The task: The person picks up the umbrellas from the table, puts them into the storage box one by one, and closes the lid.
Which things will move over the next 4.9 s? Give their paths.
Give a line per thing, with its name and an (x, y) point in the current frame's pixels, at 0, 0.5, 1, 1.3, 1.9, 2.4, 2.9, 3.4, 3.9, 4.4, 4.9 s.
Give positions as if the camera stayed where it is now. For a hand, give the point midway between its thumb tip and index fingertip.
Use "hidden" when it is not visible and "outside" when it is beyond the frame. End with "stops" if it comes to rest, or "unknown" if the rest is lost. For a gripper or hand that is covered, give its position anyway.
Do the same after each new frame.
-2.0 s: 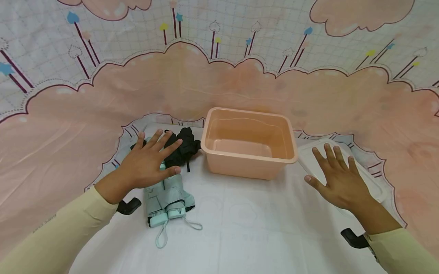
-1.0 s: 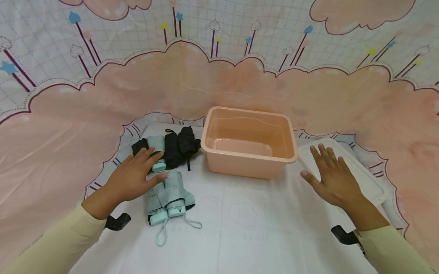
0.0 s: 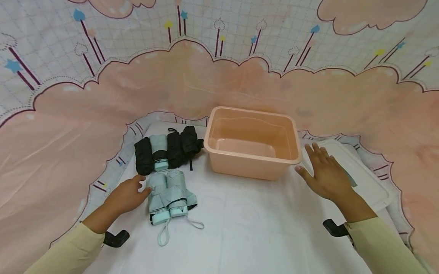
mint folded umbrella: (158, 198) (158, 198) (158, 198) (158, 198) (159, 197) (160, 196) (160, 196) (158, 192) (158, 179) (168, 168) (180, 158)
left hand: (143, 185) (143, 192) (146, 194) (146, 195) (149, 193) (150, 189) (152, 190) (150, 184) (150, 172) (159, 160) (171, 149)

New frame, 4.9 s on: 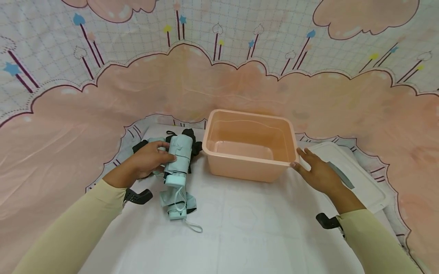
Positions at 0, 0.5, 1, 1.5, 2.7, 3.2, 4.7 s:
mint folded umbrella: (178, 160) (186, 150) (193, 141) (198, 134) (210, 129) (211, 130) (237, 150)
left hand: (169, 152) (177, 142) (184, 134) (189, 126) (202, 123) (204, 124) (162, 180)

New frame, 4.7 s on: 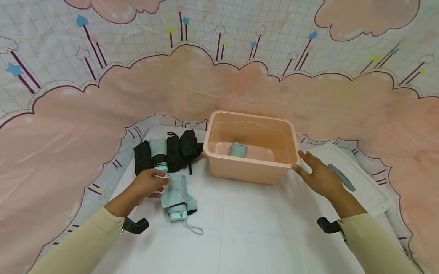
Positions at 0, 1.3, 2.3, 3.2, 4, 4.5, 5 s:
mint folded umbrella: (178, 197) (183, 192) (185, 189) (190, 150) (197, 138) (201, 129) (209, 127)
left hand: (163, 178) (175, 187) (178, 182) (182, 142) (189, 129) (195, 120) (204, 118)

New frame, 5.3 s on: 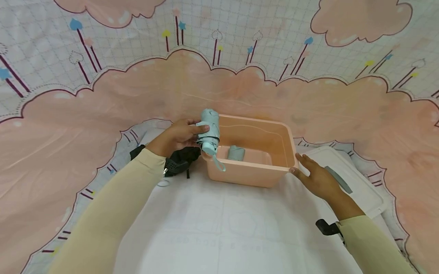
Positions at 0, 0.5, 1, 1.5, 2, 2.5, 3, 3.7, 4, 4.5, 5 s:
mint folded umbrella: (209, 132) (226, 150) stops
black folded umbrella: (136, 153) (136, 153) (136, 153) (136, 153) (136, 153) (136, 153) (136, 153) (144, 161) (145, 162) (145, 164) (150, 151)
left hand: (202, 123) (197, 128) (179, 136) (169, 142) (151, 147) (132, 154) (127, 165) (131, 167) (132, 167) (131, 167) (136, 151)

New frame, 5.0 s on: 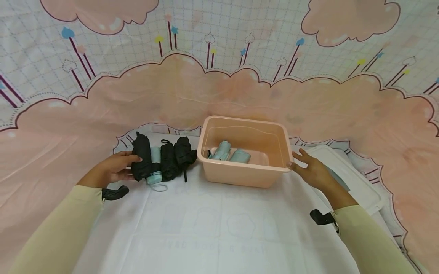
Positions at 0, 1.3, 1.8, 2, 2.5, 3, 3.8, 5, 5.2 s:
black folded umbrella: (141, 157) (188, 137) (199, 134) (202, 134) (254, 160) stops
left hand: (133, 156) (184, 134) (195, 132) (196, 131) (188, 137) (169, 143) (145, 152) (145, 165) (146, 165)

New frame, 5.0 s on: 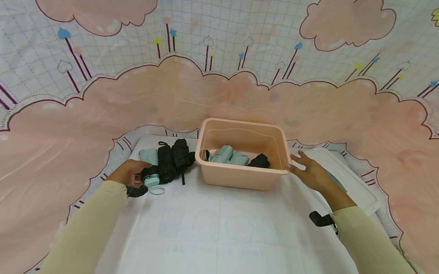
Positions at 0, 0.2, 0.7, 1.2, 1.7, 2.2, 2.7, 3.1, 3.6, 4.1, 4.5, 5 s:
mint umbrella with black band: (150, 167) (150, 167) (151, 165) (149, 162) (156, 153) (174, 146) (188, 139) (196, 137) (214, 149) stops
left hand: (142, 167) (143, 167) (144, 167) (143, 162) (147, 146) (164, 139) (178, 132) (187, 129) (190, 134) (178, 142) (165, 150) (159, 158)

